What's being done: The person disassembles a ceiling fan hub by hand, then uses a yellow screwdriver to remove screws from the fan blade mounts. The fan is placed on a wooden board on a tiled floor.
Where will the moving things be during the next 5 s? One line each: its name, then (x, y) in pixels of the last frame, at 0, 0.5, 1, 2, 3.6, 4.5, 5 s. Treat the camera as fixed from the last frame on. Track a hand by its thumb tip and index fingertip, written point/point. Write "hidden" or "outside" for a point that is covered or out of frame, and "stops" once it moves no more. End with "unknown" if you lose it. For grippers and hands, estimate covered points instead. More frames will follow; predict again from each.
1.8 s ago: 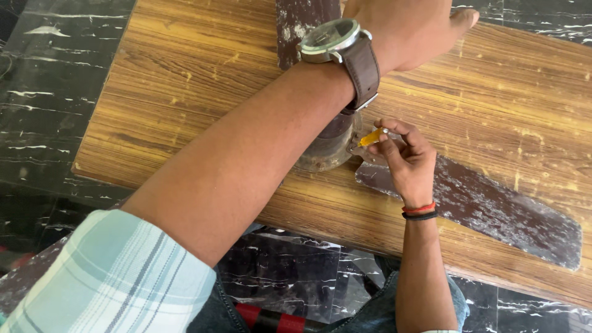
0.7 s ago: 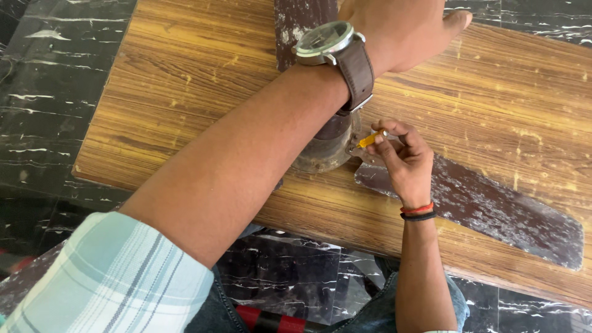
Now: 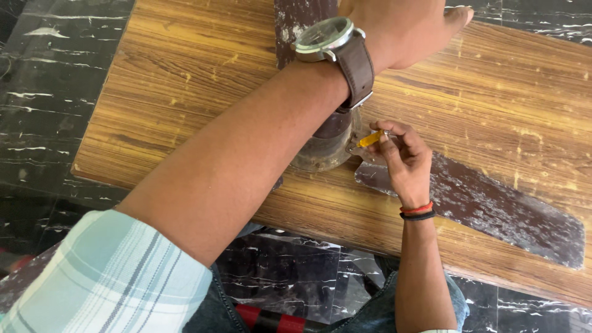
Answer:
yellow screwdriver: (369, 141) (373, 141) (383, 149) (364, 156) stops
right hand: (383, 138)/(381, 125) (385, 137)/(388, 123) (369, 144)/(373, 136) (355, 153)/(354, 144) stops

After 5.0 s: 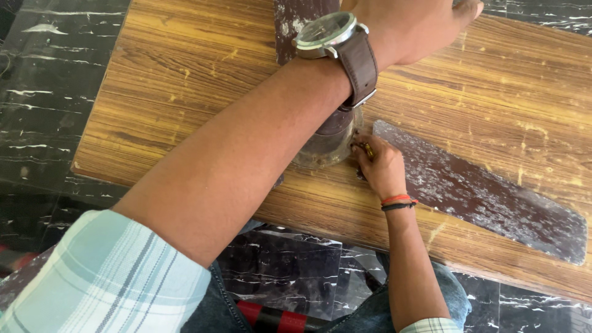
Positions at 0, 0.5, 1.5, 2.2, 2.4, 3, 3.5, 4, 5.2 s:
yellow screwdriver: (368, 150) hidden hidden (375, 160) (395, 141) (377, 131) (376, 130) stops
left hand: (478, 5)/(452, 8) (484, 7)/(451, 7) outside (486, 5)/outside (484, 10)/outside (485, 13)/outside (488, 16)/(461, 0) (487, 20)/(460, 6) (481, 25)/(456, 6)
right hand: (356, 147)/(359, 138) (356, 150)/(360, 142) (325, 193)/(323, 185) (395, 150)/(396, 133) (410, 139)/(413, 130) (385, 126)/(392, 120) (384, 124)/(393, 119) (375, 126)/(390, 109) (380, 122)/(388, 100)

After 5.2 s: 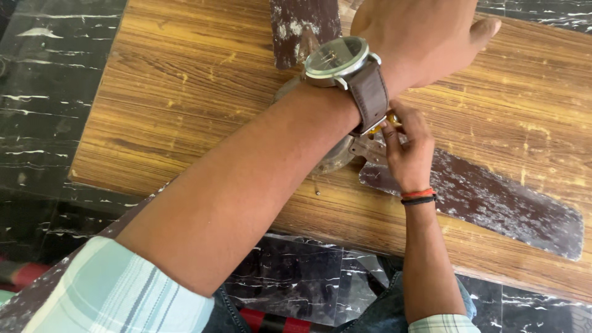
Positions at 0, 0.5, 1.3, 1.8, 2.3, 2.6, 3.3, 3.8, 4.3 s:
left hand: (492, 24)/(466, 4) (490, 22)/(461, 11) (493, 19)/(463, 14) (491, 20)/(462, 8) (496, 22)/(470, 10) (495, 20)/(468, 9) (492, 18)/(462, 14) (487, 18)/(455, 20) (485, 11)/(455, 23)

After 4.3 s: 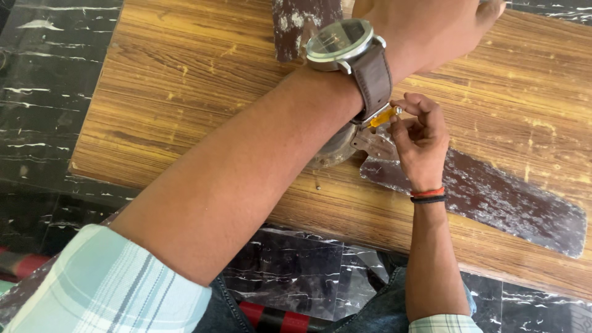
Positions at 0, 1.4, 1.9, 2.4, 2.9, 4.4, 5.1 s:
left hand: outside/(466, 12) (498, 5)/(460, 9) outside/(462, 15) (498, 3)/(459, 18) outside/(464, 14) (512, 16)/(480, 10) (514, 16)/(482, 10)
right hand: (394, 120)/(408, 98) (392, 119)/(402, 107) (396, 116)/(410, 94) (389, 119)/(395, 107) (398, 117)/(405, 98) (396, 117)/(404, 103) (396, 118)/(400, 104)

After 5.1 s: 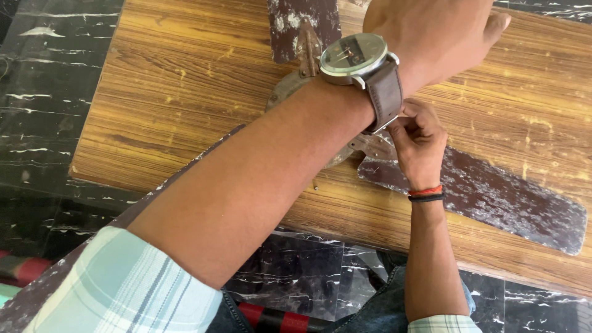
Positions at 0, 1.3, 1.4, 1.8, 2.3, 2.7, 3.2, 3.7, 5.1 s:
left hand: (501, 19)/(471, 13) (499, 18)/(458, 19) (499, 18)/(460, 17) (498, 16)/(469, 8) (499, 18)/(472, 4) (501, 15)/(473, 1) (498, 16)/(470, 3) (499, 21)/(465, 12) (500, 17)/(459, 18)
right hand: (390, 120)/(394, 106) (396, 117)/(402, 104) (395, 117)/(400, 106) (398, 117)/(404, 101) (394, 118)/(403, 103) (403, 120)/(413, 93) (395, 117)/(400, 106) (398, 117)/(400, 103) (393, 118)/(410, 92)

